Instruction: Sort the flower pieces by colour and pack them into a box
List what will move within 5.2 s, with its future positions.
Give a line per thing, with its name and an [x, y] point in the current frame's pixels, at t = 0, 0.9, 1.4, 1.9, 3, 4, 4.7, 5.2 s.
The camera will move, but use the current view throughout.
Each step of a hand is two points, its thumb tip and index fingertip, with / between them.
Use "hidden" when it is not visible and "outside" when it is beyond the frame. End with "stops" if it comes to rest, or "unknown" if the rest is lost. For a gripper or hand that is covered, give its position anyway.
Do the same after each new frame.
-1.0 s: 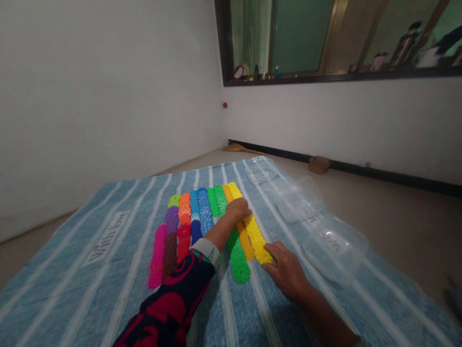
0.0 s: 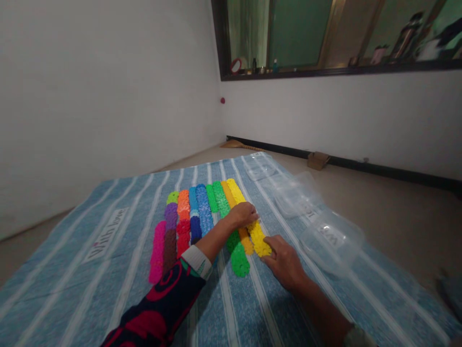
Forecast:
large stack of yellow flower pieces: [258, 240] [262, 240] [262, 239] [263, 239] [331, 233] [333, 235] [335, 236] [335, 240]
left hand: [258, 215]/[253, 220] [264, 228]/[262, 228] [264, 227]/[262, 228] [265, 225]/[261, 230] [321, 220]/[317, 224] [320, 221]/[318, 226] [319, 223]/[315, 225] [322, 230]/[315, 228]
right hand: [266, 258]/[261, 243] [267, 252]/[267, 243] [263, 252]/[264, 226] [263, 252]/[261, 227] [341, 244]/[327, 224] [346, 245]/[333, 228] [349, 245]/[332, 228] [347, 248]/[329, 239]

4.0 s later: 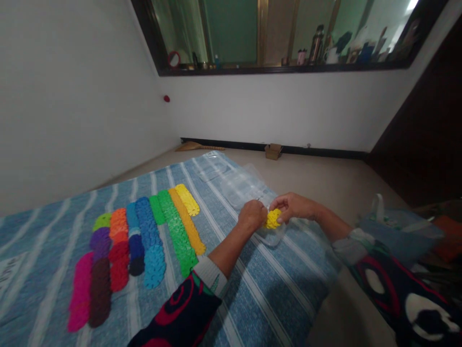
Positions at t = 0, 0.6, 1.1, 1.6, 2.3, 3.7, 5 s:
large stack of yellow flower pieces: [273, 219] [274, 220] [276, 223] [275, 228] hidden [273, 229] [277, 227]
right hand: [279, 225]/[271, 213] [282, 224]/[271, 213] [283, 227]/[271, 223] [284, 226]/[272, 226] unknown

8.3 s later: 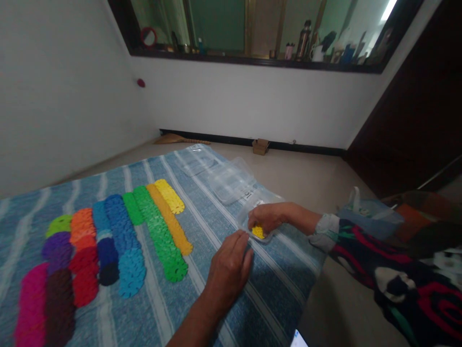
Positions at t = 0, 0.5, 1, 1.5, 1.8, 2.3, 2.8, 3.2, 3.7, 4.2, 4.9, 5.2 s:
left hand: [248, 250]/[252, 236] [258, 243]/[260, 231] [254, 241]/[258, 232] [254, 241]/[258, 231] [254, 241]/[259, 230] [265, 244]/[261, 229] [264, 243]/[258, 234] [262, 251]/[259, 236] [254, 242]/[258, 237] [247, 239]/[258, 236] [249, 237]/[257, 235] [250, 236]/[259, 233]
right hand: [265, 232]/[255, 236] [264, 231]/[256, 234] [265, 231]/[254, 237] [264, 230]/[257, 236] [263, 233]/[255, 236] [266, 229]/[257, 233] [264, 234]/[257, 231] [265, 232]/[257, 231] [266, 230]/[257, 232] [266, 232]/[257, 231] [262, 222]/[248, 222] [261, 220]/[250, 221]

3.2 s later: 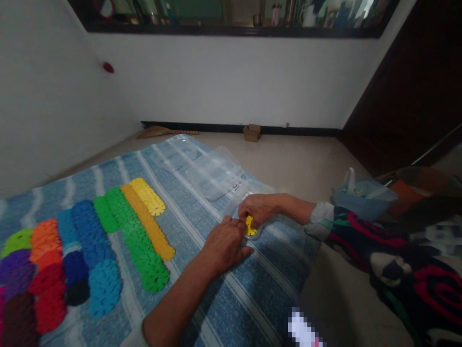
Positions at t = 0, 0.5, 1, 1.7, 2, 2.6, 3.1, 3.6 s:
large stack of yellow flower pieces: [250, 226] [251, 225] [251, 225] [252, 226] [252, 226] [251, 225] [256, 218] [258, 214]
left hand: [250, 250]/[247, 234] [241, 242]/[246, 235] [234, 239]/[246, 234] [235, 237]/[245, 233] [236, 236]/[247, 230] [240, 241]/[245, 229] [245, 225]/[241, 221] [252, 234]/[242, 224]
right hand: [253, 228]/[246, 228] [255, 226]/[245, 229] [255, 229]/[245, 228] [250, 218]/[235, 220] [248, 216]/[236, 218] [248, 212]/[239, 212] [254, 197]/[245, 197] [266, 187]/[261, 181]

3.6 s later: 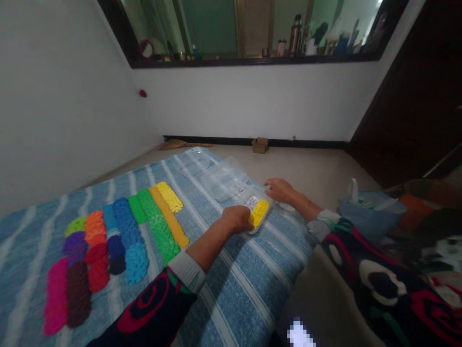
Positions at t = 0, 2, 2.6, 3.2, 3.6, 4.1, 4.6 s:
large stack of yellow flower pieces: [259, 213] [191, 312] [196, 312] [200, 308] [199, 311] [191, 317] [191, 320]
clear plastic box: [251, 207] [192, 302] [190, 308] [185, 313] stops
left hand: [253, 230]/[246, 222] [168, 328]/[180, 316] [179, 319]/[185, 317] [185, 336]/[191, 316] [180, 346]/[195, 322] [170, 339]/[185, 327] [170, 341]/[184, 321]
right hand: [267, 191]/[264, 186] [209, 290]/[204, 286] [215, 294]/[209, 291] [218, 298]/[209, 293] [216, 304]/[208, 300] [205, 318]/[195, 314] [200, 322]/[194, 314]

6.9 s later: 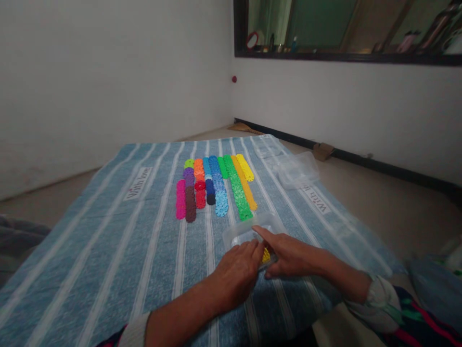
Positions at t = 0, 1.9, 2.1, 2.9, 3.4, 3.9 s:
small bunch of yellow flower pieces: [250, 177] [245, 175] [245, 175] [246, 174] [267, 211] [271, 249]
right hand: [269, 281]/[252, 226] [248, 183]/[244, 172] [248, 183]/[245, 172] [249, 182]/[247, 173] [271, 210]/[266, 213] [277, 245]/[268, 252]

